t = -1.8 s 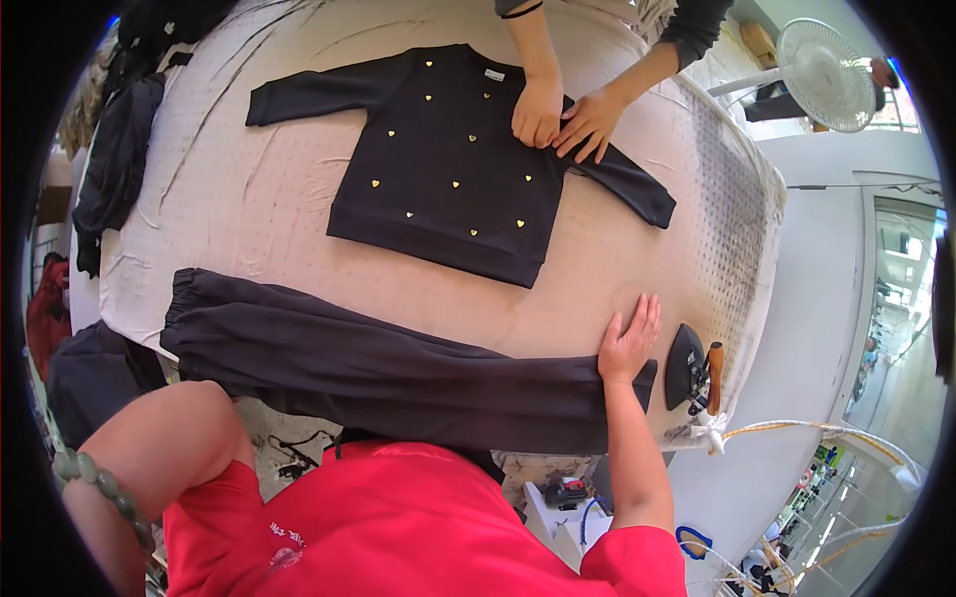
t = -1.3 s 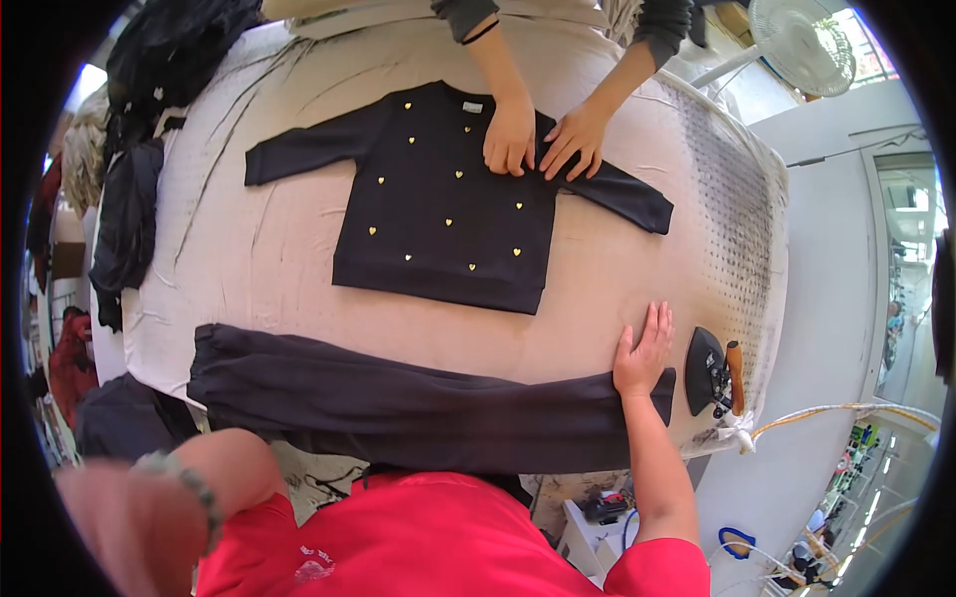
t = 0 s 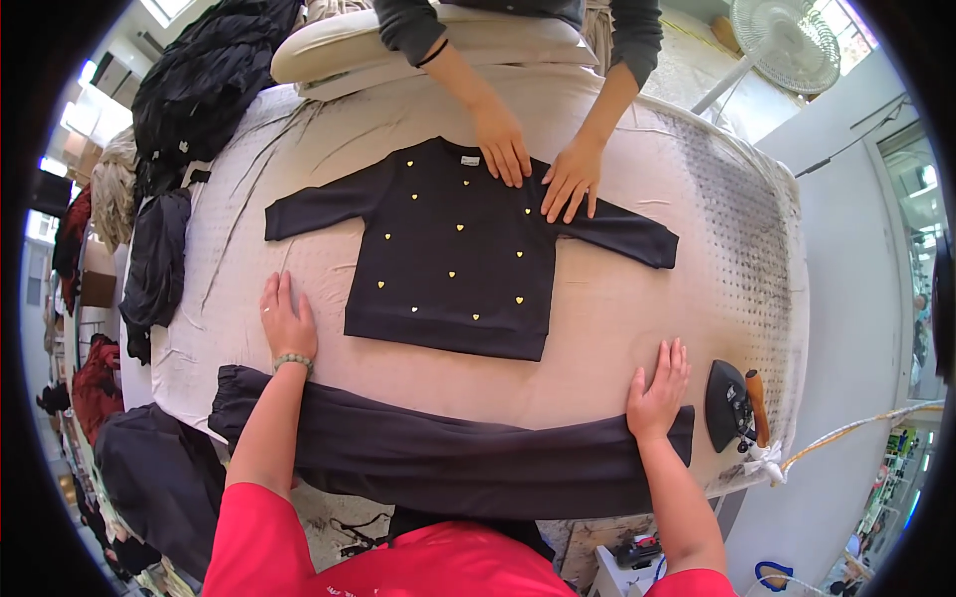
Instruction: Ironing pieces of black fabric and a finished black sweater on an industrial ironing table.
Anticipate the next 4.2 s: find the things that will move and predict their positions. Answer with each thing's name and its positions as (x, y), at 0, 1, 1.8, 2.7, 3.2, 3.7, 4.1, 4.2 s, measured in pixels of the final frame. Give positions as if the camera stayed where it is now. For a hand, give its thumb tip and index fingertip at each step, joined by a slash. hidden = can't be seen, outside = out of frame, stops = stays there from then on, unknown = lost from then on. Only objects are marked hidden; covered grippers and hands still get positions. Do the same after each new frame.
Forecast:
left hand: (299, 297)/(284, 273) (300, 299)/(285, 274) (458, 229)/(445, 188) (291, 302)/(275, 279) (291, 301)/(274, 279) unknown
right hand: (643, 372)/(667, 343) (644, 371)/(670, 342) (468, 255)/(500, 207) (636, 373)/(664, 337) (638, 373)/(664, 337) unknown

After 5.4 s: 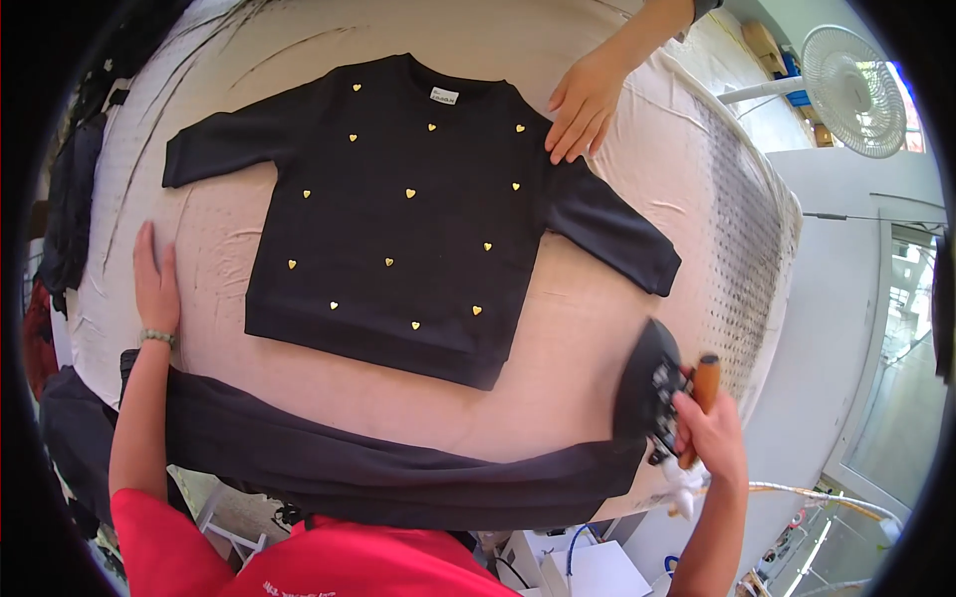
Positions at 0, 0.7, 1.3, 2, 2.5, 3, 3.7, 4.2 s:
black steam iron with wooden handle: (662, 391) (555, 328) (535, 227) (524, 222) (518, 216) (522, 222) (589, 356) (599, 359)
right hand: (678, 399)/(681, 380) (567, 329)/(580, 329) (543, 204)/(582, 238) (528, 200)/(576, 223) (525, 192)/(572, 213) (527, 207)/(578, 216) (594, 373)/(625, 334) (604, 371)/(631, 331)

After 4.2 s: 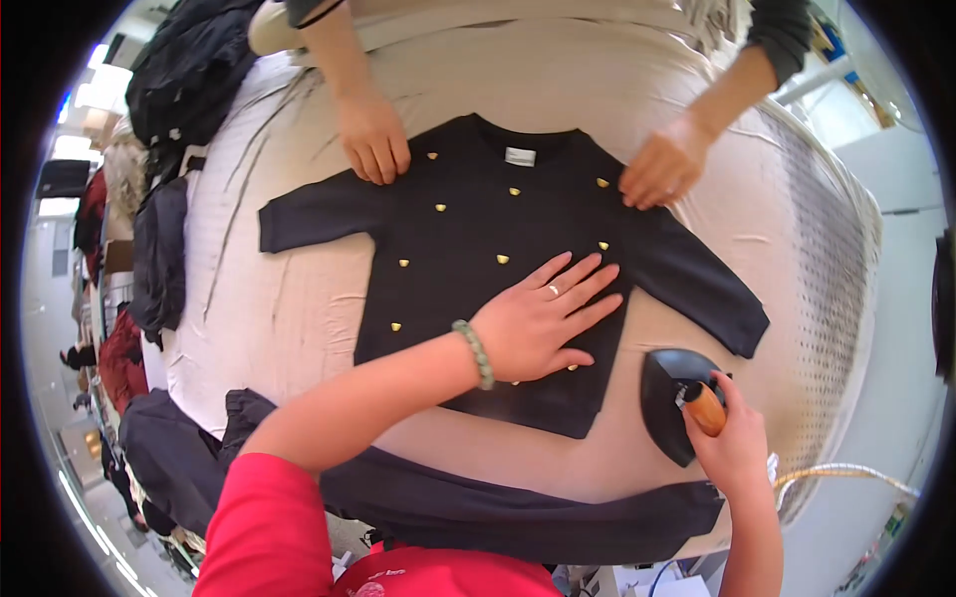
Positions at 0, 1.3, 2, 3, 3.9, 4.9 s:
black steam iron with wooden handle: (683, 401) (696, 409) (698, 410) (691, 407) (693, 406) (582, 308)
left hand: (584, 363)/(617, 297) (284, 329)/(263, 300) (402, 298)/(397, 244) (600, 257)/(606, 195) (483, 122)/(470, 110) (471, 130)/(466, 130)
right hand: (687, 413)/(714, 371) (706, 413)/(727, 391) (708, 417)/(730, 391) (701, 414)/(723, 383) (708, 416)/(726, 385) (600, 339)/(639, 283)

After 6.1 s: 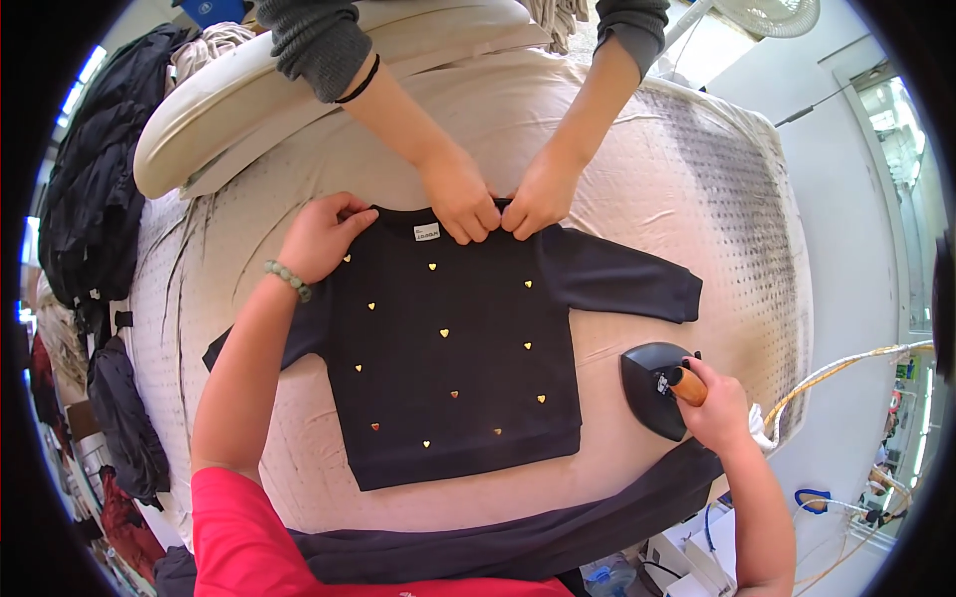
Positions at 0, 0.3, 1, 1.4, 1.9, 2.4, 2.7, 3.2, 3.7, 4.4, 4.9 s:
black steam iron with wooden handle: (662, 387) (662, 386) (667, 385) (664, 387) (666, 387) (605, 322) (497, 249) (457, 202) (455, 205) (414, 212) (428, 217)
left hand: (370, 215)/(361, 216) (353, 205)/(355, 207) (355, 241)/(347, 233) (348, 234)/(347, 222) (508, 258)/(509, 216) (503, 231)/(506, 209) (394, 174)/(393, 173) (382, 214)/(373, 209) (381, 214)/(369, 210) (372, 182)/(378, 186) (372, 188)/(373, 188)
right hand: (680, 393)/(687, 365) (678, 391)/(685, 360) (689, 390)/(692, 361) (683, 392)/(689, 363) (683, 393)/(690, 363) (642, 334)/(641, 287) (542, 253)/(524, 211) (491, 178)/(466, 164) (495, 181)/(453, 166) (444, 183)/(424, 176) (465, 185)/(442, 175)

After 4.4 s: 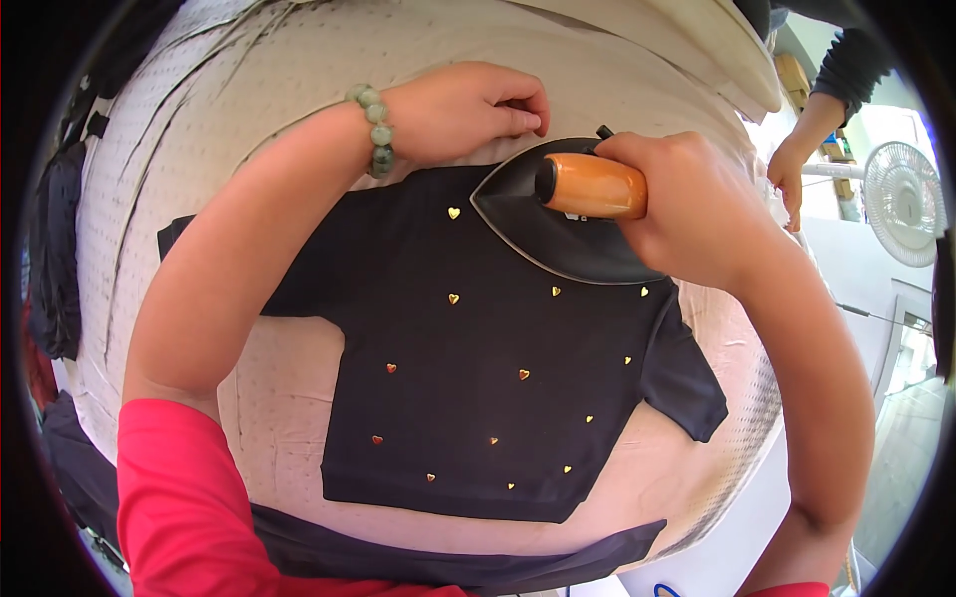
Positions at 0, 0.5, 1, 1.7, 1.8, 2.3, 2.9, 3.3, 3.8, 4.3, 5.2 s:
black steam iron with wooden handle: (571, 206) (577, 220) (667, 305) (609, 334) (612, 327) (653, 258) (625, 247) (598, 234) (564, 206) (557, 201) (702, 471)
left hand: (531, 127)/(529, 134) (525, 133)/(520, 132) (610, 215)/(603, 199) (633, 233)/(631, 219) (633, 237)/(631, 220) (600, 161)/(594, 151) (510, 167)/(489, 162) (511, 168)/(495, 158) (487, 149)/(479, 141) (495, 140)/(478, 139) (570, 349)/(594, 249)
right hand: (636, 206)/(610, 174) (646, 220)/(623, 185) (703, 328)/(718, 272) (628, 369)/(664, 312) (636, 358)/(668, 303) (700, 269)/(693, 232) (684, 275)/(657, 211) (659, 260)/(631, 197) (631, 213)/(622, 183) (622, 202)/(618, 185) (717, 472)/(720, 472)

